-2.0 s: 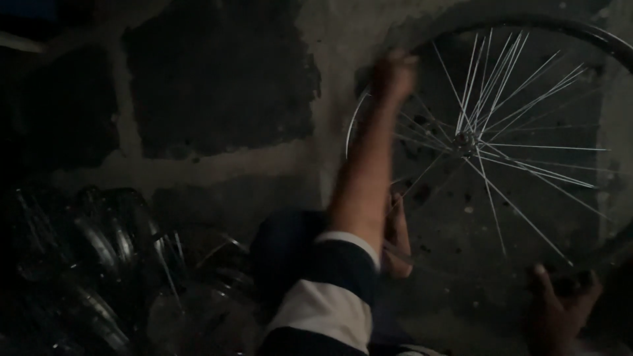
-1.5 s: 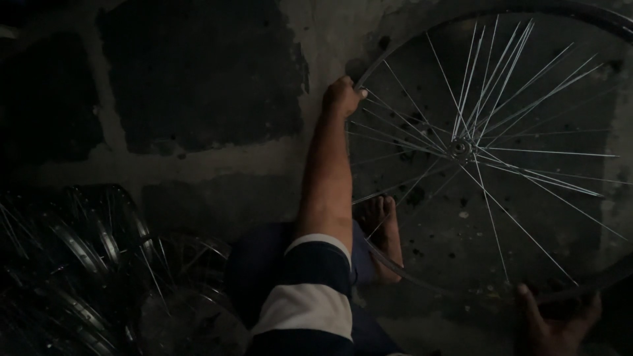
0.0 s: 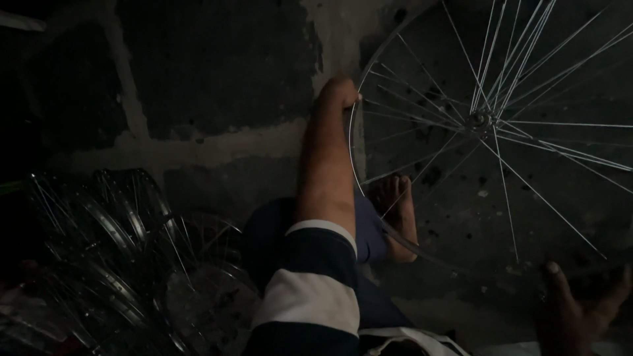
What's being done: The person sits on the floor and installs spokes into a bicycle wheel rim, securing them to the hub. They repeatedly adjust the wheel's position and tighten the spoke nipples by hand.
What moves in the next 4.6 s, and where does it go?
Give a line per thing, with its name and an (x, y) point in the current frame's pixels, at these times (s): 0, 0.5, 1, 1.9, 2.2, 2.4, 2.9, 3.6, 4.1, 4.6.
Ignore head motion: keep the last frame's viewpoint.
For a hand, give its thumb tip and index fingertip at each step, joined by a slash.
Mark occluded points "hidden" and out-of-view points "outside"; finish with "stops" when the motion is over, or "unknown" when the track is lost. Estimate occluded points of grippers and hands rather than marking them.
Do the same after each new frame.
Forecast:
spoked bicycle wheel: (500, 123) (495, 122) (490, 116) (488, 111) (480, 119) (475, 128) (473, 135) (475, 133) (485, 136) (474, 143)
left hand: (359, 96)/(349, 94) (358, 101)/(348, 98) (348, 96)/(344, 97) (346, 102)/(336, 98) (346, 82)/(335, 76) (364, 60)/(358, 49) (370, 49)/(369, 37) (369, 44)/(366, 31) (402, 19)/(408, 7) outside
right hand: (545, 271)/(617, 258) (534, 265)/(607, 250) (528, 258)/(612, 238) (526, 245)/(580, 235) (526, 250)/(570, 240) (524, 255)/(571, 250) (518, 268)/(573, 257) (512, 259)/(553, 252) (523, 263)/(567, 256) (511, 266)/(551, 261)

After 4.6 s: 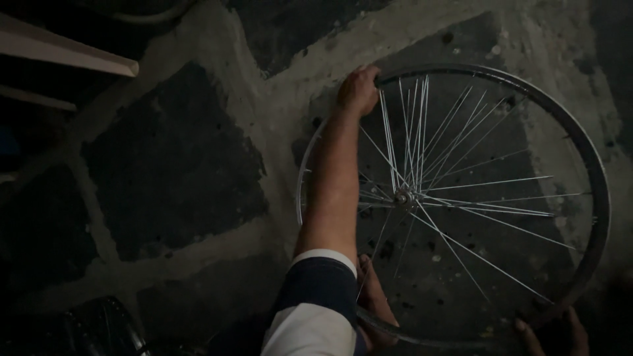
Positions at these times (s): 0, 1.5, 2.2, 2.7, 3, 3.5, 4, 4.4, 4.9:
spoked bicycle wheel: (440, 202) (448, 204) (446, 186) (426, 197) (432, 187) (430, 194) (436, 189) (439, 202) (432, 171)
left hand: (372, 87)/(377, 70) (373, 82)/(379, 75) (550, 238)/(553, 226) (512, 250)/(512, 235) (510, 247)/(509, 231) (526, 256)/(524, 231) (543, 261)/(541, 229) (544, 271)/(545, 248) (488, 230)/(480, 221)
right hand: (523, 320)/(562, 306) (524, 323)/(564, 308) (527, 306)/(560, 275) (507, 280)/(524, 261) (504, 285)/(523, 263) (508, 293)/(532, 268) (512, 279)/(537, 261) (509, 267)/(533, 251) (510, 272)/(533, 248)

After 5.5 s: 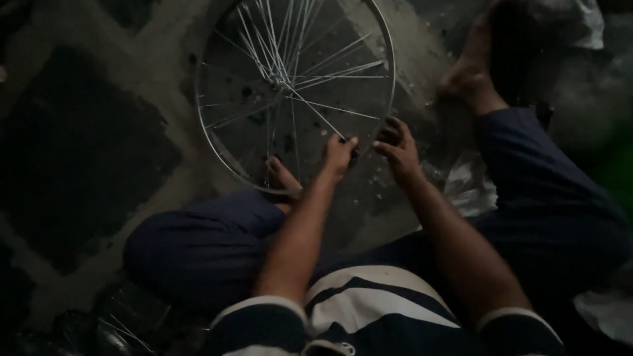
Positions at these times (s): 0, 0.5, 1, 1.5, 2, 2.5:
spoked bicycle wheel: (293, 87) (282, 91) (287, 100) stops
left hand: (357, 140)/(354, 137) (361, 146)/(355, 141) (354, 151)/(344, 143) (342, 149)/(337, 143) (350, 151)/(345, 143) (323, 146)/(315, 133)
right hand: (377, 145)/(388, 118) (434, 132)/(442, 121) (423, 125)/(426, 121) (417, 144)/(414, 137) (413, 146)/(413, 139) (429, 140)/(433, 129)

